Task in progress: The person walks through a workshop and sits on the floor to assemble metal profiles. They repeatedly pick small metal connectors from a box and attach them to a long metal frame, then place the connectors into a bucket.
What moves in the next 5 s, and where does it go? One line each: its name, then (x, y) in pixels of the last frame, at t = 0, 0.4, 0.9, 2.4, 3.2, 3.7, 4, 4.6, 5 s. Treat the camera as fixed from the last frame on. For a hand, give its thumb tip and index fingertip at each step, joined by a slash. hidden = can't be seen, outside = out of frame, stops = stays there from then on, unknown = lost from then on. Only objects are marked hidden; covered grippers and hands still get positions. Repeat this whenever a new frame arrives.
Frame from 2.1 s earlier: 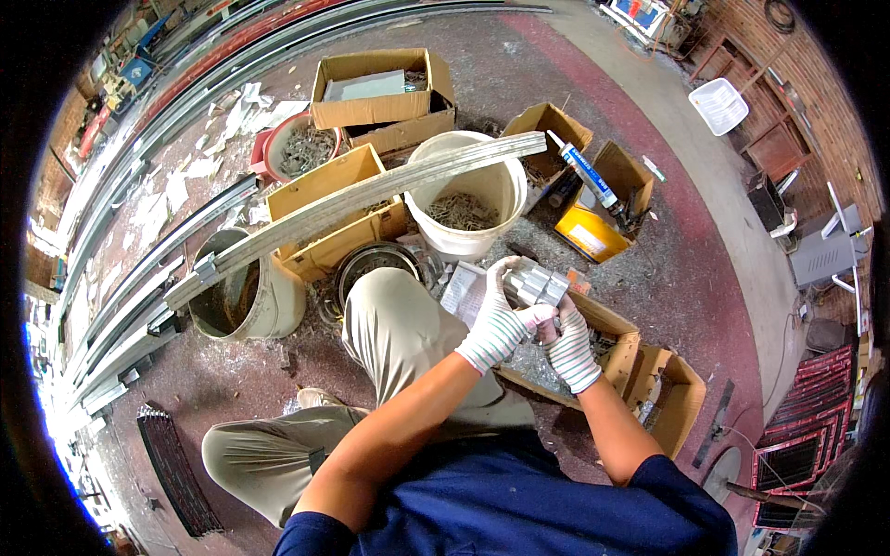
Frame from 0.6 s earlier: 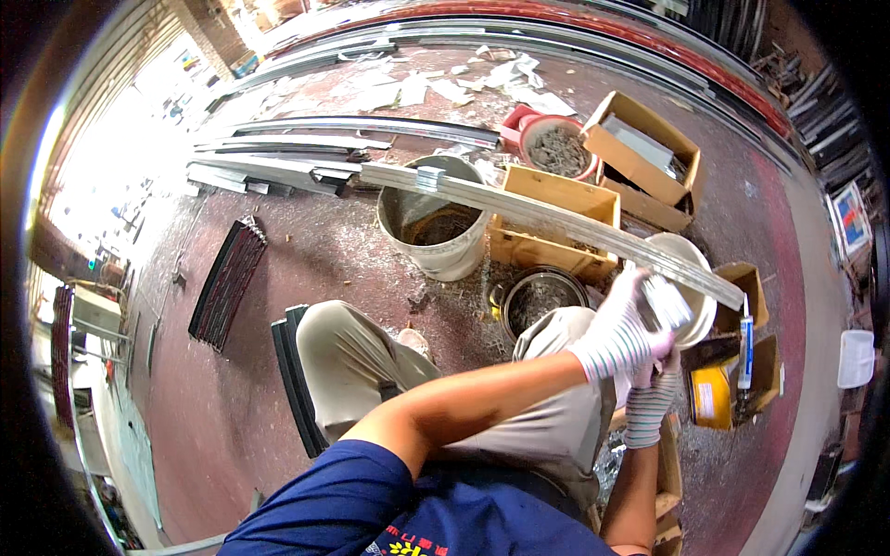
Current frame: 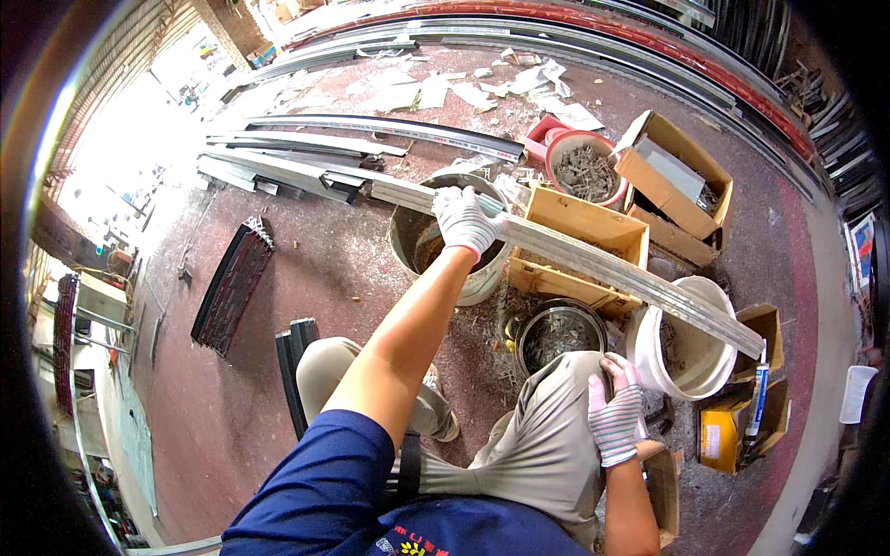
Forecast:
bunch of metal connectors: hidden hidden hidden hidden hidden hidden hidden (649, 475) (639, 343)
left hand: (499, 217)/(474, 194) (502, 217)/(481, 194) (474, 227)/(441, 184) (370, 227)/(366, 198) (373, 248)/(372, 223) (374, 251)/(377, 231) (375, 243)/(377, 226) (448, 288)/(458, 267) (621, 331)/(627, 313)
right hand: (595, 381)/(607, 365) (609, 381)/(616, 367) (602, 380)/(609, 365) (603, 514)/(612, 507) (602, 485)/(606, 486) (586, 491)/(586, 477) (585, 470)/(584, 467) (634, 479)/(641, 471) (617, 365)/(625, 335)

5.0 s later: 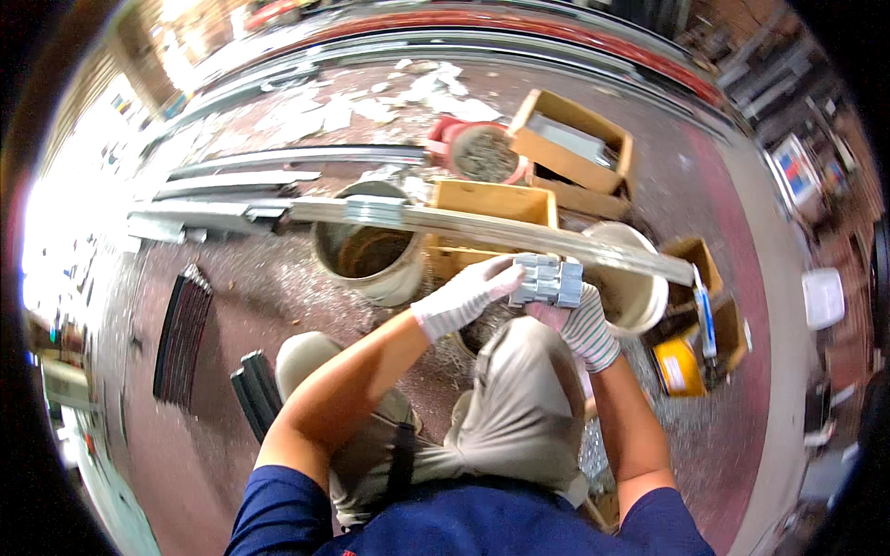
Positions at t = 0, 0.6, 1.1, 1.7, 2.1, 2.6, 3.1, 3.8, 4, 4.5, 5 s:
bunch of metal connectors: (547, 281) (430, 221) (418, 220) (427, 217) (413, 217) (422, 218) hidden hidden hidden hidden hidden
left hand: (521, 270)/(530, 260) (423, 222)/(450, 216) (411, 208)/(449, 210) (329, 174)/(354, 173) (281, 180)/(309, 177) (272, 180)/(304, 178) (292, 203)/(311, 199) (300, 250)/(304, 243) (322, 257)/(327, 248) (336, 264)/(342, 254) (366, 262)/(371, 252)
right hand: (533, 306)/(533, 279) (432, 252)/(476, 215) (435, 240)/(456, 206) (435, 213)/(468, 203) (430, 217)/(452, 204) (456, 215)/(463, 196) (665, 379)/(665, 377) (601, 430)/(606, 426) (600, 425)/(603, 426) (574, 420)/(580, 423) (579, 425)/(583, 429)

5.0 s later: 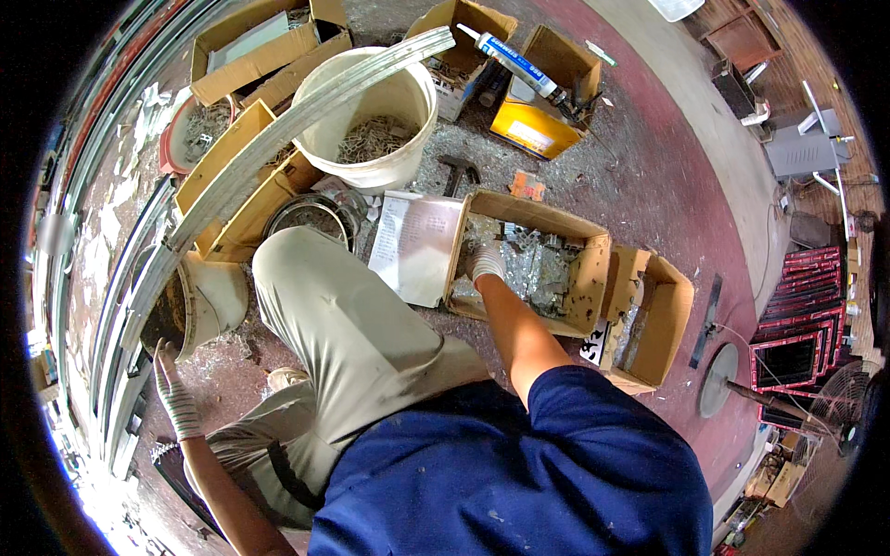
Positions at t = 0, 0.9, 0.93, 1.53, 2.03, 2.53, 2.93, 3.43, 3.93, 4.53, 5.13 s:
bunch of metal connectors: hidden (194, 279) (192, 281) (167, 264) (176, 252) (154, 277) stops
bunch of metal connectors: hidden hidden hidden hidden hidden hidden hidden hidden hidden (473, 225) (134, 310)
left hand: (157, 370)/(159, 353) (172, 288)/(190, 267) (168, 294)/(185, 273) (151, 294)/(167, 279) (184, 302)/(187, 291) (207, 304)/(205, 290) (240, 305)/(239, 297) (188, 342)/(182, 319) (157, 446)/(154, 434) (203, 373)/(195, 354) (177, 283)/(170, 270)
right hand: (460, 256)/(470, 255) (215, 307)/(210, 275) (214, 307)/(214, 274) (172, 278)/(175, 246) (176, 246)/(178, 228) (112, 295)/(102, 285) (262, 554)/(254, 549) (504, 185)/(507, 180) (500, 257)/(502, 223) (486, 213)/(480, 209) (172, 251)/(172, 262)

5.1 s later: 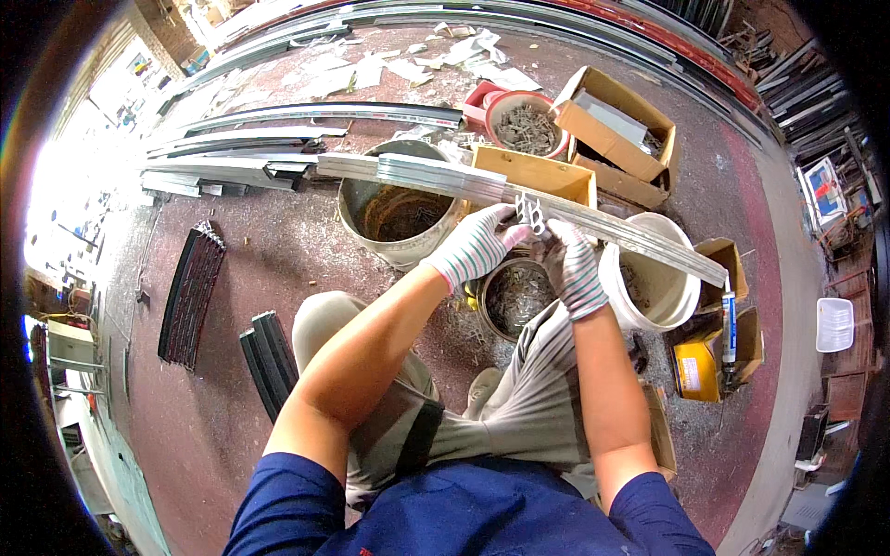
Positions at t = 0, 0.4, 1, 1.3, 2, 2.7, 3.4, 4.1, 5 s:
bunch of metal connectors: (530, 214) (477, 217) (489, 227) (495, 229) (533, 184) (513, 192) stops
bunch of metal connectors: hidden hidden hidden hidden hidden hidden hidden (611, 403) (645, 307)
left hand: (527, 231)/(520, 211) (473, 227)/(470, 222) (482, 242)/(482, 237) (490, 250)/(489, 240) (506, 268)/(501, 230) (506, 279)/(506, 245) (401, 249)/(406, 231) (393, 264)/(399, 251) (548, 294)/(550, 269)
right hand: (556, 217)/(540, 217) (502, 237)/(499, 224) (493, 253)/(505, 226) (500, 251)/(511, 223) (525, 186)/(553, 189) (569, 223)/(573, 205) (609, 433)/(617, 424) (606, 401)/(621, 402) (620, 327)/(659, 297)

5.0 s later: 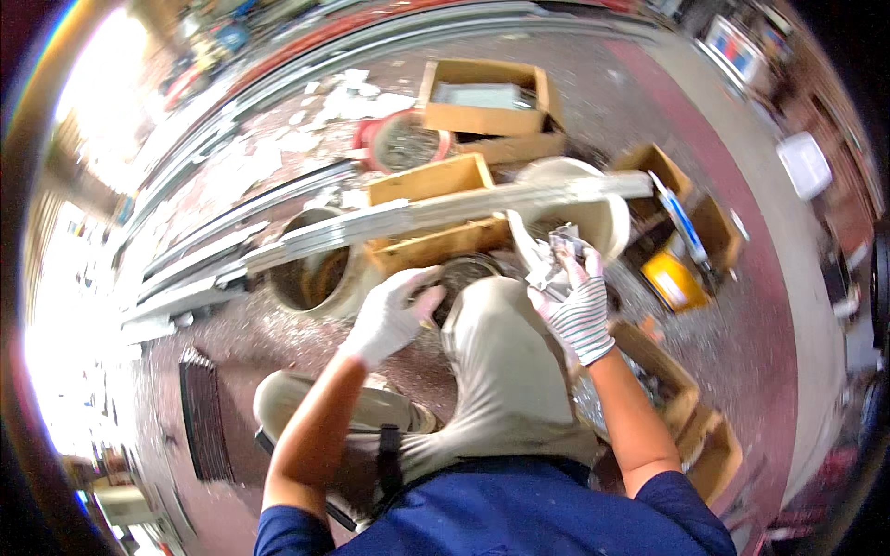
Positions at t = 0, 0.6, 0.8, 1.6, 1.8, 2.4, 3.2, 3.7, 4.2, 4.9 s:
bunch of metal connectors: (553, 260) (353, 252) (347, 261) (347, 274) (360, 276) (424, 208) (439, 208) hidden hidden hidden
left hand: (439, 295)/(435, 272) (350, 276)/(359, 262) (337, 283)/(348, 267) (326, 276)/(350, 263) (340, 279)/(364, 264) (362, 276)/(383, 261) (376, 273)/(390, 257) (333, 260)/(357, 252) (298, 284)/(315, 279) (314, 293)/(326, 287)
right hand: (536, 291)/(559, 245) (349, 277)/(349, 260) (353, 259)/(357, 255) (354, 301)/(355, 260) (356, 303)/(363, 257) (432, 209)/(448, 194) (472, 215)/(469, 190) (695, 382)/(696, 381) (624, 439)/(631, 420) (622, 446)/(625, 419)

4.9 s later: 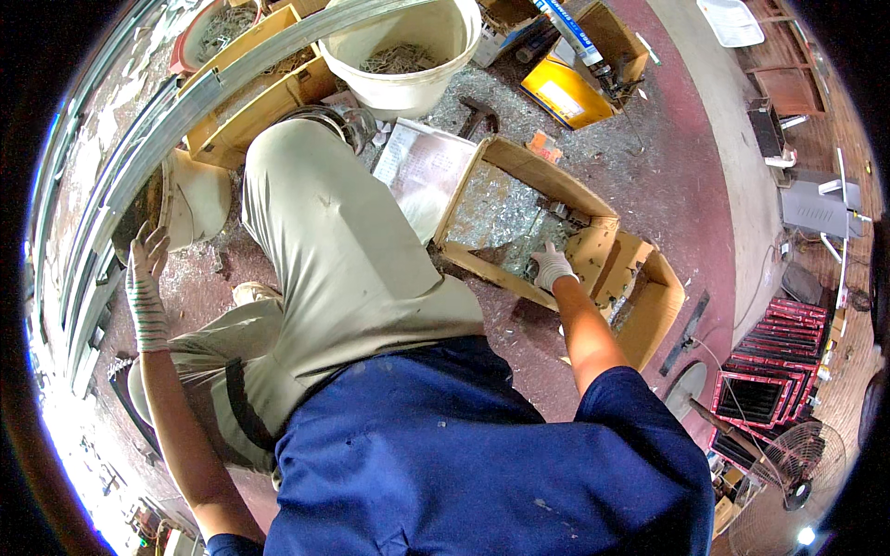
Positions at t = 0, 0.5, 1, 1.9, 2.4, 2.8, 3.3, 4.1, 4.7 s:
bunch of metal connectors: hidden (544, 268) (434, 84) (111, 183) (121, 179) (127, 178) (142, 142) (218, 78) (189, 87)
left hand: (131, 242)/(147, 226) (138, 237)/(151, 220) (215, 182)/(220, 153) (136, 186)/(147, 178) (155, 178)/(144, 177) (160, 182)/(137, 175) (189, 182)/(132, 159) (185, 185)/(136, 158) (188, 180)/(157, 156)
right hand: (538, 286)/(534, 254) (544, 274)/(546, 261) (471, 114)/(467, 105) (154, 157)/(149, 146) (171, 151)/(171, 150) (177, 161)/(184, 153) (186, 139)/(198, 110) (266, 60)/(264, 39) (303, 54)/(304, 24)

